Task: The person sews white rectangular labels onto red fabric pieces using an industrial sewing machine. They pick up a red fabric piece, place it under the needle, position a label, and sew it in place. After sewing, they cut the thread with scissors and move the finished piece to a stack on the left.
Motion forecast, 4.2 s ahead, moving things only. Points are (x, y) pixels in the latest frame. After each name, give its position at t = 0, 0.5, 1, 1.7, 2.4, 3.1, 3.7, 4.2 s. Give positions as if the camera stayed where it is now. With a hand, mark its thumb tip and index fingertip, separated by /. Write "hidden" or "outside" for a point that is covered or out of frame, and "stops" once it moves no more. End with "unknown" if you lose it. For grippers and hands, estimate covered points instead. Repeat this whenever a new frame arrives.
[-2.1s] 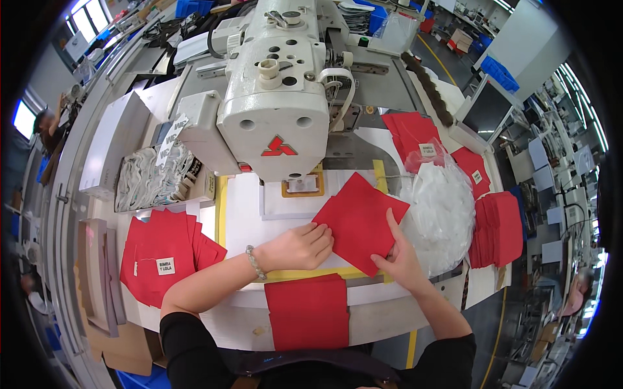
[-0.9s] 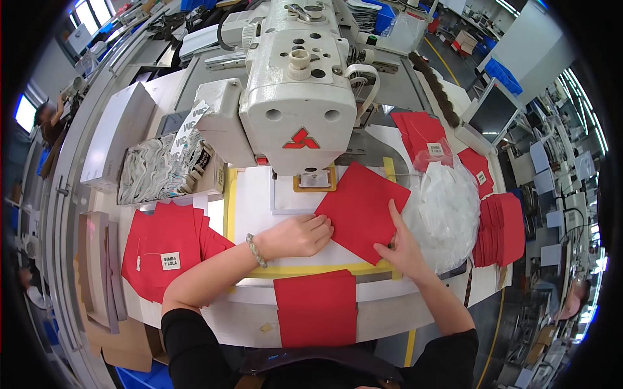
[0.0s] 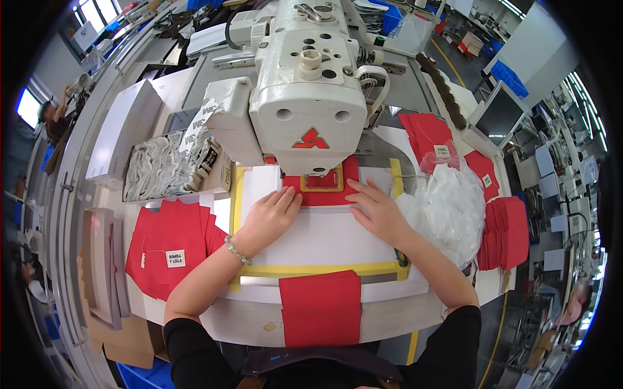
left hand: (292, 211)/(295, 196) (291, 220)/(284, 209) (288, 220)/(283, 209) (285, 220)/(283, 208) (284, 221)/(283, 210) (286, 221)/(289, 201) (290, 225)/(293, 206) (288, 224)/(289, 207)
right hand: (354, 212)/(348, 197) (352, 216)/(347, 201) (366, 216)/(359, 207) (363, 223)/(355, 209) (358, 206)/(354, 186) (357, 215)/(354, 191) (359, 222)/(354, 199) (359, 222)/(354, 199)

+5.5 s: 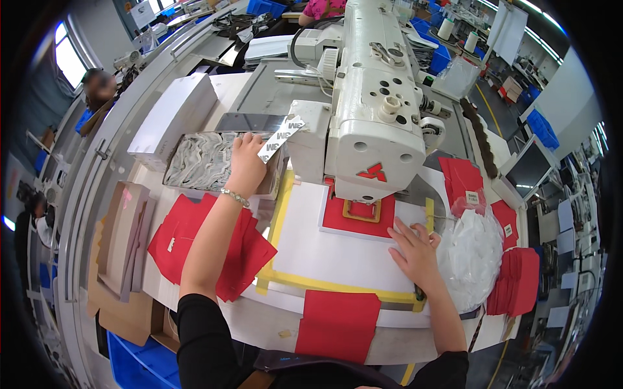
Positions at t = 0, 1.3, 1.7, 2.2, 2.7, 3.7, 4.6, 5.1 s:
left hand: (266, 157)/(269, 152) (345, 232)/(355, 219) (346, 236)/(356, 216) (350, 241)/(357, 215) (345, 237)/(344, 201) (347, 237)/(343, 198) (347, 227)/(342, 194) (348, 225)/(341, 193)
right hand: (395, 253)/(395, 231) (373, 227)/(368, 215) (370, 226)/(365, 213) (377, 232)/(375, 219) (371, 233)/(366, 216) (376, 234)/(365, 216) (374, 224)/(366, 208) (374, 223)/(370, 205)

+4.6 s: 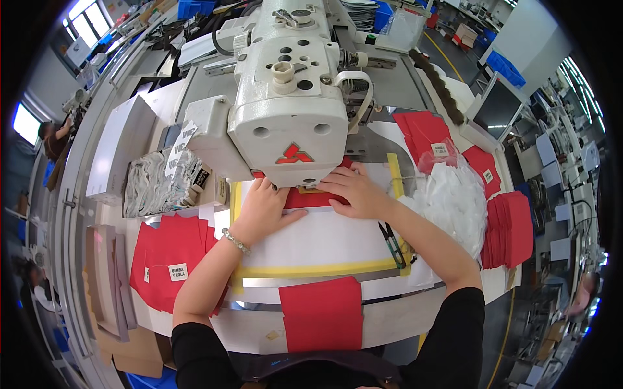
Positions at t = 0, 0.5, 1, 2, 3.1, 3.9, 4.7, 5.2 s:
red fabric piece: (313, 194) (310, 192) (308, 192) (309, 205) (307, 207) (305, 189) (301, 189) (315, 195)
green and black thread snips: (391, 244) (391, 244) (391, 244) (391, 244) (391, 244) (381, 258) stops
left hand: (304, 212)/(290, 180) (305, 210)/(290, 178) (295, 216)/(283, 182) (287, 209)/(303, 197) (289, 210)/(302, 197) (280, 198)/(286, 188) (273, 206)/(276, 191) (280, 216)/(283, 208)
right hand: (333, 202)/(320, 188) (333, 201)/(323, 184) (336, 221)/(325, 202) (330, 217)/(320, 200) (328, 216)/(323, 203) (357, 250)/(359, 241) (350, 219)/(347, 210) (358, 209)/(352, 203)

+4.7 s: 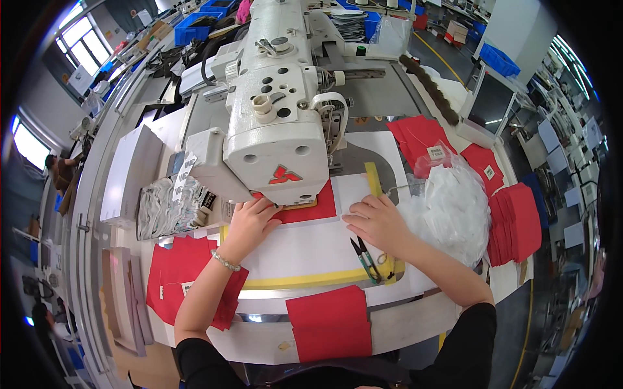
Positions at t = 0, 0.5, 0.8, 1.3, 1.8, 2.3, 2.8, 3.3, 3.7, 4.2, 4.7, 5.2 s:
red fabric piece: (304, 205) (317, 210) (316, 210) (316, 217) (319, 247) (319, 246) (320, 246) (301, 253) (279, 275) (279, 261) (215, 251) (194, 273)
white printed brand label: hidden (318, 205) (318, 204) (316, 222) (319, 262) (320, 261) (320, 261) (308, 268) (287, 284) (287, 277) (221, 266) (192, 286)
green and black thread snips: (365, 259) (365, 259) (365, 259) (365, 259) (365, 258) (374, 265) (373, 233) (325, 231) (306, 242) (313, 237) (357, 245) (370, 257)
left hand: (278, 223)/(280, 209) (286, 232)/(288, 224) (296, 230)/(296, 222) (289, 249)/(293, 240) (287, 291)/(294, 279) (286, 290)/(296, 278) (286, 290)/(297, 277) (284, 303)/(292, 296) (278, 323)/(287, 316) (265, 292)/(267, 283) (192, 288)/(189, 282) (168, 292)/(158, 275)
right hand: (352, 230)/(348, 222) (360, 220)/(353, 215) (351, 214)/(352, 213) (360, 234)/(354, 233) (370, 274)/(380, 263) (384, 272)/(388, 262) (384, 233)/(377, 209) (345, 235)/(332, 219) (327, 241)/(311, 234) (331, 240)/(322, 229) (362, 248)/(358, 233) (373, 262)/(371, 244)

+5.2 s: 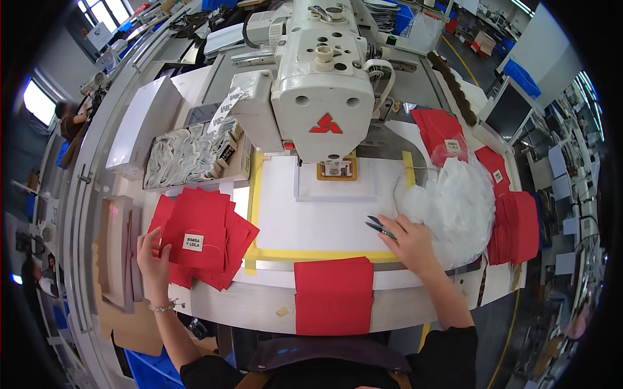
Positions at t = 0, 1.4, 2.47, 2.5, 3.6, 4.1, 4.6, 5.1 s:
green and black thread snips: (383, 229) (387, 246) (387, 246) (387, 246) (387, 246) (387, 246) (389, 244) (406, 244)
thin white backing piece: hidden hidden (346, 198) (345, 198) (333, 174) stops
left hand: (166, 247)/(159, 228) (296, 231)/(311, 218) (332, 213)/(334, 202) (331, 217)/(334, 203) (345, 217)/(344, 180) (347, 217)/(350, 177) (337, 281)/(340, 275) (327, 286)/(334, 283)
right hand: (381, 238)/(382, 219) (432, 212)/(435, 211) (362, 201)/(357, 198) (362, 201)/(356, 197) (354, 206)/(350, 187) (354, 210)/(352, 189) (388, 252)/(390, 244) (379, 301)/(379, 290)

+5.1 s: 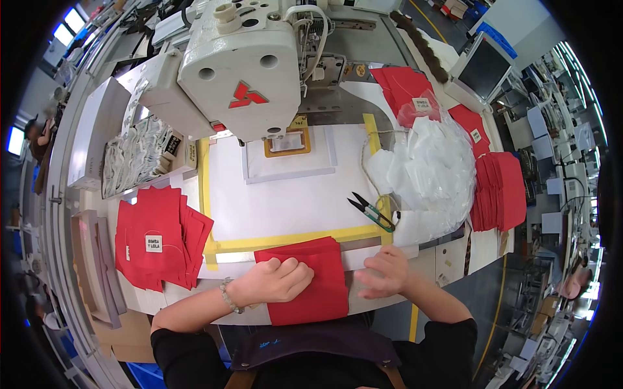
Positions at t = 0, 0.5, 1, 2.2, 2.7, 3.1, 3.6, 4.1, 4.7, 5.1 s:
red fabric piece: (304, 280) (352, 169) (335, 155) (289, 155) stops
left hand: (294, 272)/(301, 268) (333, 219)/(345, 188) (293, 191)/(301, 182) (263, 193)/(253, 168) (263, 191)/(255, 171) (262, 190)/(254, 172) (260, 194)/(254, 175) (258, 195)/(252, 174) stops
right hand: (353, 283)/(351, 271) (377, 184)/(379, 150) (360, 171)/(364, 129) (330, 181)/(322, 168) (330, 182)/(321, 166) unknown

